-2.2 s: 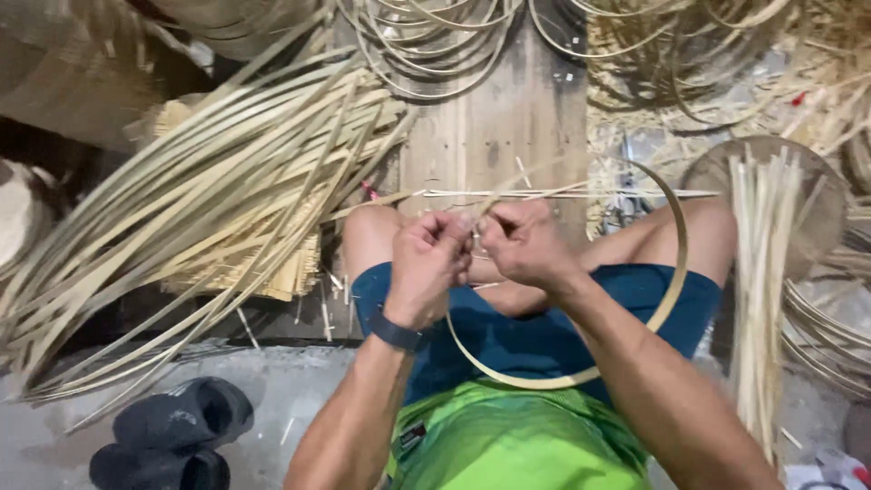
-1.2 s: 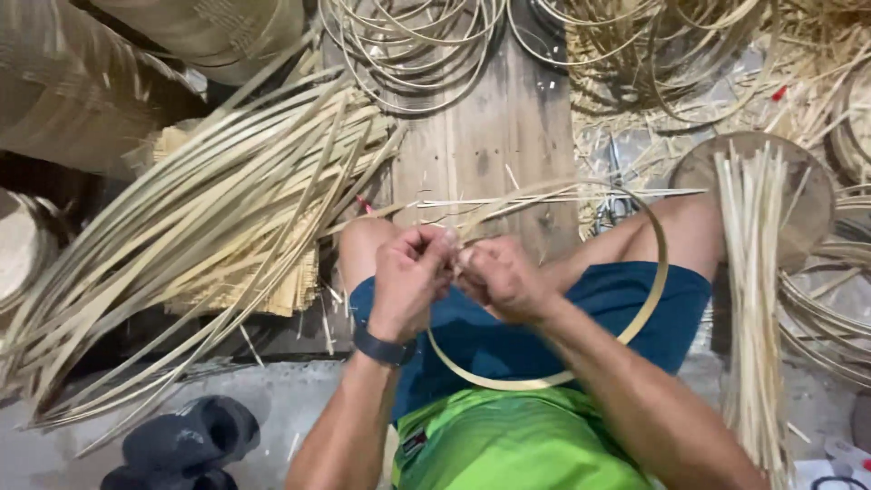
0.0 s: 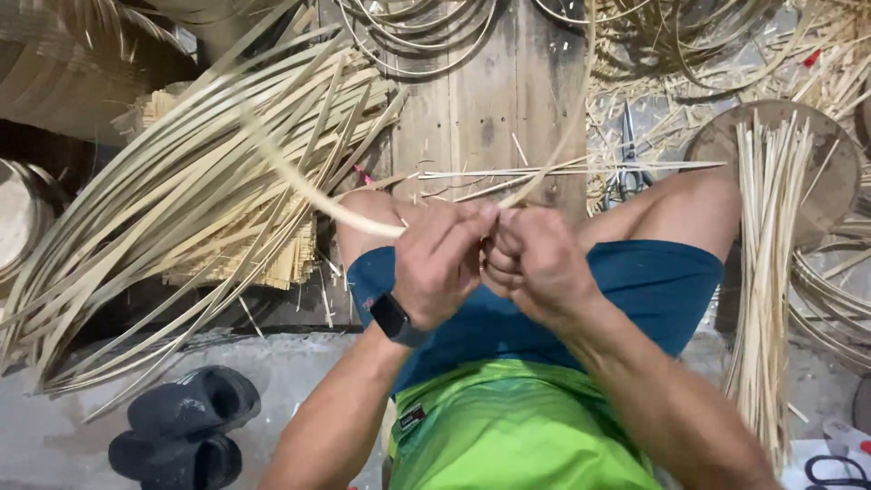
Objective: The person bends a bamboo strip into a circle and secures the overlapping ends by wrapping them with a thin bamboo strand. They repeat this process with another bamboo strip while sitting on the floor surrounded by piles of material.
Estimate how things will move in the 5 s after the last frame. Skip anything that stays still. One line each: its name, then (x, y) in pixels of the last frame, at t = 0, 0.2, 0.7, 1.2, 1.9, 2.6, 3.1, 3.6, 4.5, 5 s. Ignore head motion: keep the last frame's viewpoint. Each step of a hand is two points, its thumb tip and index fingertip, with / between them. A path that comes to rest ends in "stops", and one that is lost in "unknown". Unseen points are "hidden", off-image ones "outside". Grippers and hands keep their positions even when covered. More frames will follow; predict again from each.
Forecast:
bamboo strip hoop: (408, 109) (345, 167) (501, 190) (510, 245) (479, 216) hidden hidden hidden hidden hidden
flat bamboo strip: hidden hidden hidden hidden hidden hidden (564, 255) (504, 279) (517, 257) (513, 267)
left hand: (477, 230)/(491, 211) (412, 238)/(419, 222) (361, 162)/(392, 179) (396, 182)/(397, 216) (355, 192)/(369, 199) (310, 245)/(305, 231) (302, 312)/(303, 316) (203, 193)/(217, 190) (535, 219)/(527, 236) (539, 236)/(525, 248)
right hand: (496, 221)/(515, 259) (553, 197)/(545, 208) (644, 134)/(587, 153) (612, 139)/(617, 173) (581, 175)/(571, 187) (569, 172)/(554, 164) unknown

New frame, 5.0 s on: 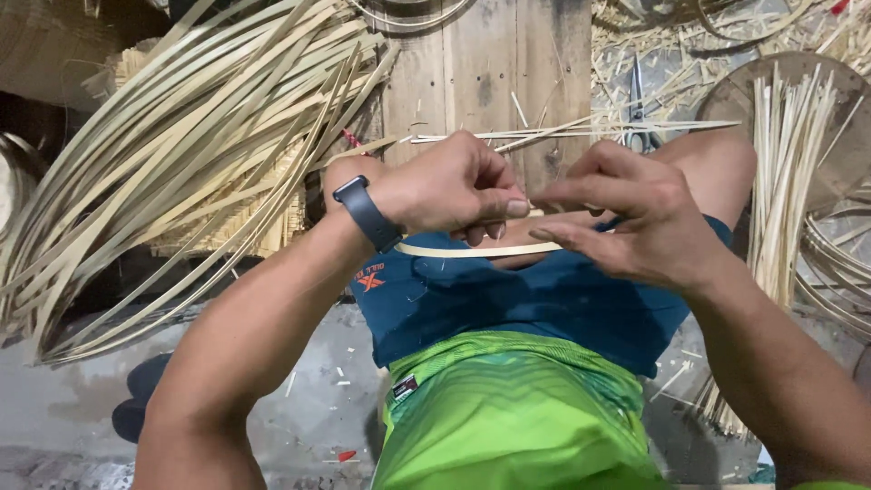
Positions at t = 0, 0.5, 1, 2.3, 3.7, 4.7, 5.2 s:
flat bamboo strip: (497, 238) (504, 246) (423, 115) (476, 138) (515, 186) (477, 134) (555, 163)
thin bamboo strand: (538, 136) (538, 136) (538, 136) (493, 180) (438, 201) (414, 197) (583, 173)
left hand: (525, 203)/(510, 217) (525, 229)/(520, 249) (336, 107)/(359, 126) (448, 210)/(463, 218) (463, 242)/(477, 244) (463, 223)/(476, 215) (469, 223)/(486, 227)
right hand: (546, 232)/(541, 193) (536, 237)/(541, 226) (570, 88)/(569, 89) (476, 179)/(478, 174) (450, 158)/(433, 167) (482, 203)/(470, 193) (490, 164)/(480, 170)

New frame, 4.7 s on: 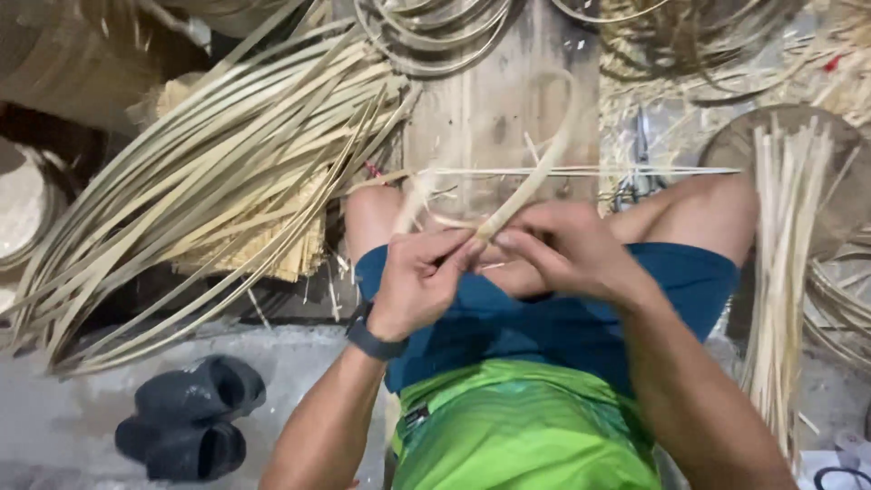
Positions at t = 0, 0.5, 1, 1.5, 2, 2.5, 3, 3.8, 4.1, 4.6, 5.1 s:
flat bamboo strip: (497, 163) (568, 192) (477, 149) (485, 157) (513, 327) (416, 314) (426, 328) (522, 204) (523, 219) (518, 220) (465, 101)
thin bamboo strand: (442, 218) (597, 201) (397, 245) (501, 307) (572, 350) (464, 236) (387, 177) (536, 281) (548, 344) (501, 286) (678, 224)
left hand: (481, 245)/(493, 238) (486, 246)/(502, 249) (466, 238)/(482, 209) (435, 223)/(420, 195) (447, 250)/(458, 248) (459, 225)/(460, 223) (481, 214)/(490, 213) (469, 182)/(473, 166) (480, 210)/(495, 176) (478, 213)/(493, 181) (509, 223)/(509, 218)
right hand: (500, 227)/(489, 217) (505, 191)/(495, 197) (482, 247)/(472, 225) (427, 219)/(410, 211) (450, 243)/(460, 235) (488, 241)/(487, 235) (499, 214)/(503, 207) (591, 210)/(557, 203) (500, 221)/(499, 249) (501, 302)/(532, 328) (568, 327)/(579, 343)

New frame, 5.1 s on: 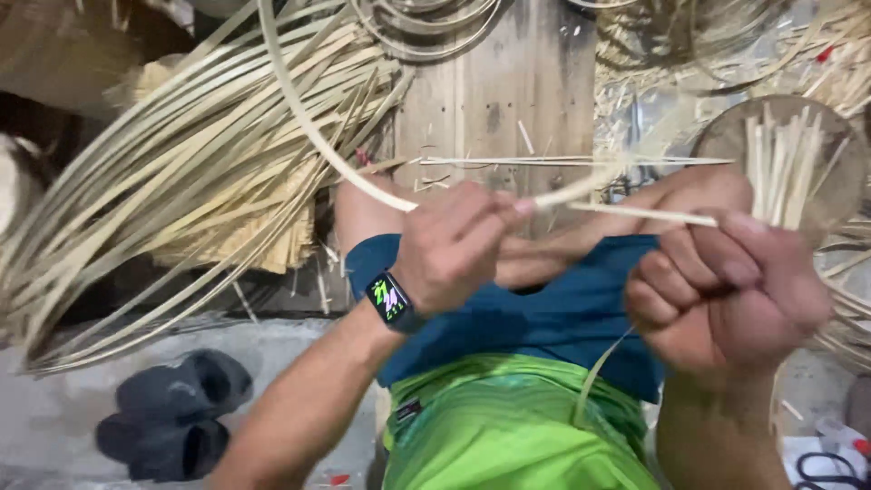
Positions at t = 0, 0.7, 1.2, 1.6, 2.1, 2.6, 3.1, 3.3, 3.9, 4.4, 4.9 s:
flat bamboo strip: (470, 82) (597, 260) (592, 280) (520, 156) (523, 191) (523, 144) (474, 128) (471, 84) hidden hidden hidden
flat bamboo strip: hidden hidden hidden hidden hidden hidden hidden hidden (290, 233) (344, 229) (441, 221)
thin bamboo strand: (687, 219) (658, 60) hidden hidden hidden hidden hidden hidden hidden hidden hidden
thin bamboo strand: hidden hidden hidden hidden hidden hidden hidden hidden (560, 221) (516, 136) (727, 146)
left hand: (511, 214)/(511, 208) (470, 167)/(486, 177) (480, 126)/(483, 210) (370, 136)/(399, 160) (370, 110)/(405, 145) (360, 127)/(385, 164) (334, 158)/(365, 182) (319, 191)/(333, 197) (281, 234)/(288, 232) (311, 217)/(309, 217) (136, 283)/(147, 273)
right hand: (566, 321)/(576, 336) (494, 187)/(543, 139) (492, 198)/(543, 174) (678, 92)/(642, 132) (669, 89)/(671, 134) (696, 90)/(667, 134) (615, 106)/(592, 120) (590, 88)/(572, 97) (554, 161)/(543, 188) (507, 129)/(488, 147) (800, 104)/(786, 101)

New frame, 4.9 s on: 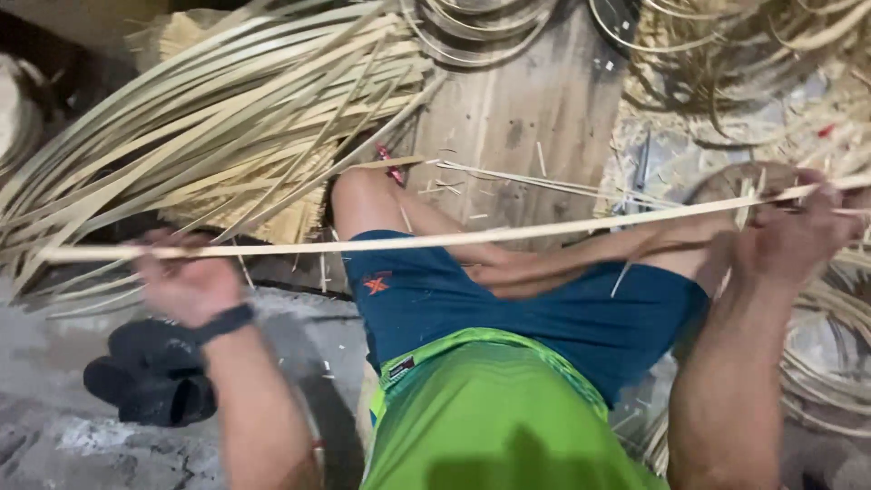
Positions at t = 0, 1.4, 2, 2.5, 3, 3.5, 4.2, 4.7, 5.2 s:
flat bamboo strip: (463, 238) (534, 280) (535, 275) (545, 275) (560, 275) (557, 279) (554, 277) (557, 277) (535, 199)
thin bamboo strand: (743, 211) (627, 263) (629, 260) (614, 261) (594, 323) (570, 246) (575, 295) (544, 217) (535, 277)
left hand: (148, 249)/(161, 241) (548, 248)/(538, 261) (538, 250)/(530, 262) (532, 256)/(529, 268) (556, 256)/(546, 273) (552, 261)/(542, 278) (544, 248)/(535, 266) (546, 265)/(543, 280) (500, 235)/(504, 235)
right hand: (819, 186)/(806, 180) (600, 266)/(591, 215) (599, 260)/(585, 211) (659, 297)/(631, 304) (617, 343)/(592, 354) (549, 212)/(546, 212) (591, 326)/(580, 330) (548, 194)/(531, 206) (549, 285)/(544, 281)

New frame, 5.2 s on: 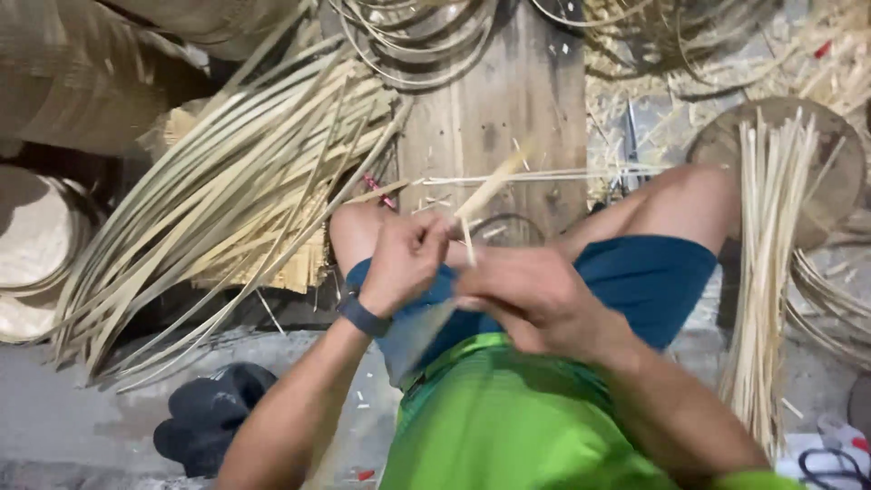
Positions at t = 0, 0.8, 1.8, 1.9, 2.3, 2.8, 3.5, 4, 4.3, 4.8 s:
flat bamboo strip: (476, 197) (477, 160) (452, 162) (479, 152) (445, 169) (421, 247) (415, 323) (497, 250) (494, 236) (502, 250)
thin bamboo strand: (463, 279) (440, 304) (430, 319) (484, 253) (437, 230) (409, 220) (365, 204) (449, 240) (507, 265) (477, 280)
left hand: (451, 240)/(457, 238) (484, 230)/(493, 219) (459, 241)/(470, 228) (445, 225)/(443, 197) (413, 230)/(403, 215) (429, 265)/(432, 263) (455, 214)/(458, 241) (409, 182)/(405, 190) (451, 216)/(453, 197) (457, 223)/(468, 201)
right hand: (478, 283)/(473, 280) (497, 249)/(486, 236) (466, 275)/(465, 265) (480, 272)/(479, 267) (416, 228)/(394, 221) (423, 258)/(419, 251) (466, 222)/(465, 215) (545, 198)/(543, 171) (523, 243)/(489, 237) (488, 324)/(519, 350)

